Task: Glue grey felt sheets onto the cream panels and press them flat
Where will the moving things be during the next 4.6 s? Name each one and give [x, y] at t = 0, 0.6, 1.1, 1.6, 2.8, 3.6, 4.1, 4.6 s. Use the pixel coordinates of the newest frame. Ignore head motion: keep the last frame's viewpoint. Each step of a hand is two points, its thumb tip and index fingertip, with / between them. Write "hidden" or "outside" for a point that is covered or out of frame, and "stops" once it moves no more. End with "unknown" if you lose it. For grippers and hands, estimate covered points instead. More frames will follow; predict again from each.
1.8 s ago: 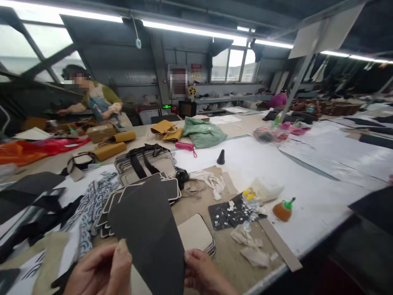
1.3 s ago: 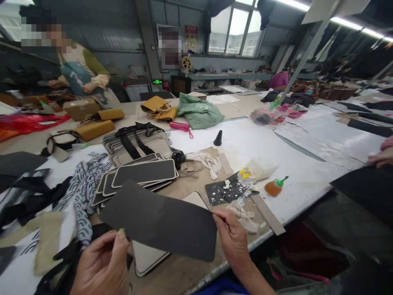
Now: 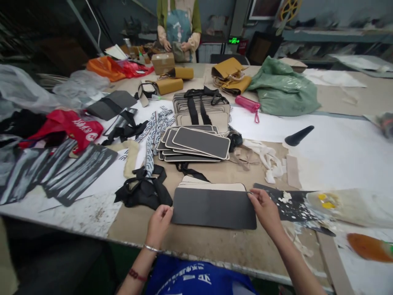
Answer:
grey felt sheet: [214, 208] [212, 201] [211, 201] [211, 201] [214, 201] [209, 203] stops
cream panel: [212, 197] [212, 197] [212, 197] [212, 197] [212, 197] [209, 204] [209, 204] [208, 201]
left hand: [174, 207]/[172, 214] [176, 206]/[176, 213] [178, 204]/[177, 210] [179, 205]/[178, 210] [179, 205]/[179, 210] [174, 202]/[174, 197] [175, 202]/[175, 197] [178, 192]/[177, 192]
right hand: [250, 194]/[251, 192] [240, 187]/[240, 186] [241, 186]/[241, 185] [246, 192]/[246, 191] [245, 191]/[248, 190] [249, 202]/[245, 198] [251, 211]/[246, 206] [242, 210]/[244, 207]

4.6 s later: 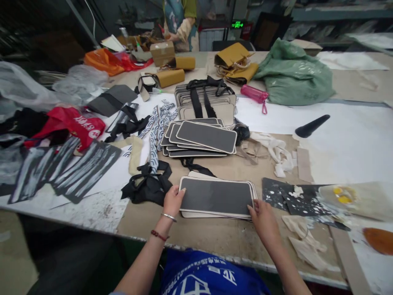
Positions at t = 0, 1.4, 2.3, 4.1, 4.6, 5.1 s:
left hand: [185, 189]/[184, 189] [184, 187]/[182, 195] [183, 192]/[181, 201] [184, 195]/[184, 197] [187, 194]/[186, 195] [199, 199]/[196, 189]
right hand: [251, 206]/[253, 203] [261, 209]/[258, 205] [252, 204]/[253, 209] [253, 205]/[253, 209] [243, 189]/[249, 177] [234, 191]/[239, 177]

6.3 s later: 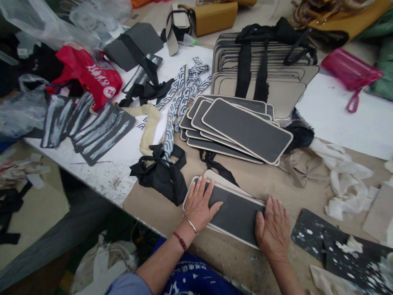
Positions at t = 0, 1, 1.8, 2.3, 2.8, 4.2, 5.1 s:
grey felt sheet: [230, 211] [230, 210] [231, 212] [232, 216] [231, 218] [233, 214] [234, 223]
cream panel: [230, 212] [229, 210] [231, 213] [232, 217] [231, 219] [232, 215] [234, 224]
left hand: [220, 203]/[214, 181] [219, 202]/[215, 182] [191, 195]/[192, 190] [196, 197]/[195, 198] [198, 203]/[196, 204] [195, 199]/[195, 202] [201, 215]/[201, 205]
right hand: [260, 215]/[270, 198] [249, 216]/[267, 203] [290, 251]/[284, 240] [292, 256]/[283, 246] [287, 248]/[277, 238] [274, 240]/[270, 239] [271, 248]/[264, 241]

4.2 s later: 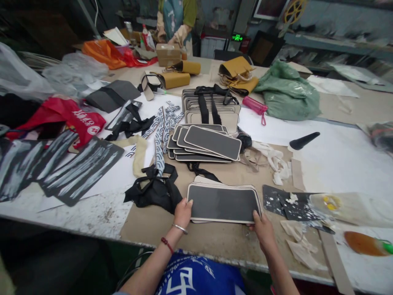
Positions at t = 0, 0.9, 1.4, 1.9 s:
grey felt sheet: [223, 203] [226, 205] [229, 213] [227, 208]
cream panel: [223, 204] [225, 206] [229, 214] [227, 208]
left hand: [193, 200]/[193, 204] [202, 206]/[199, 203] [208, 218]/[206, 213] [220, 195]/[222, 194]
right hand: [253, 211]/[252, 214] [251, 210]/[247, 212] [246, 213]/[241, 209] [240, 203]/[233, 199]

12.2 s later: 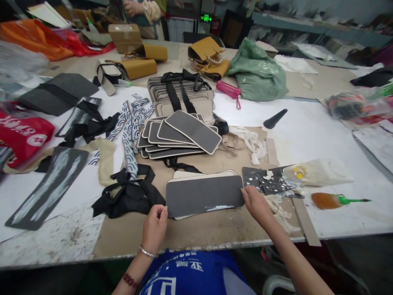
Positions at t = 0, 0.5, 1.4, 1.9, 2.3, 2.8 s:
left hand: [167, 207]/[166, 212] [171, 204]/[170, 210] [167, 198]/[168, 202] [168, 196]/[168, 200] stops
right hand: [242, 190]/[244, 197] [236, 183]/[237, 188] [235, 184]/[238, 190] [235, 184]/[236, 189] [236, 184]/[237, 187] [235, 184]/[237, 186]

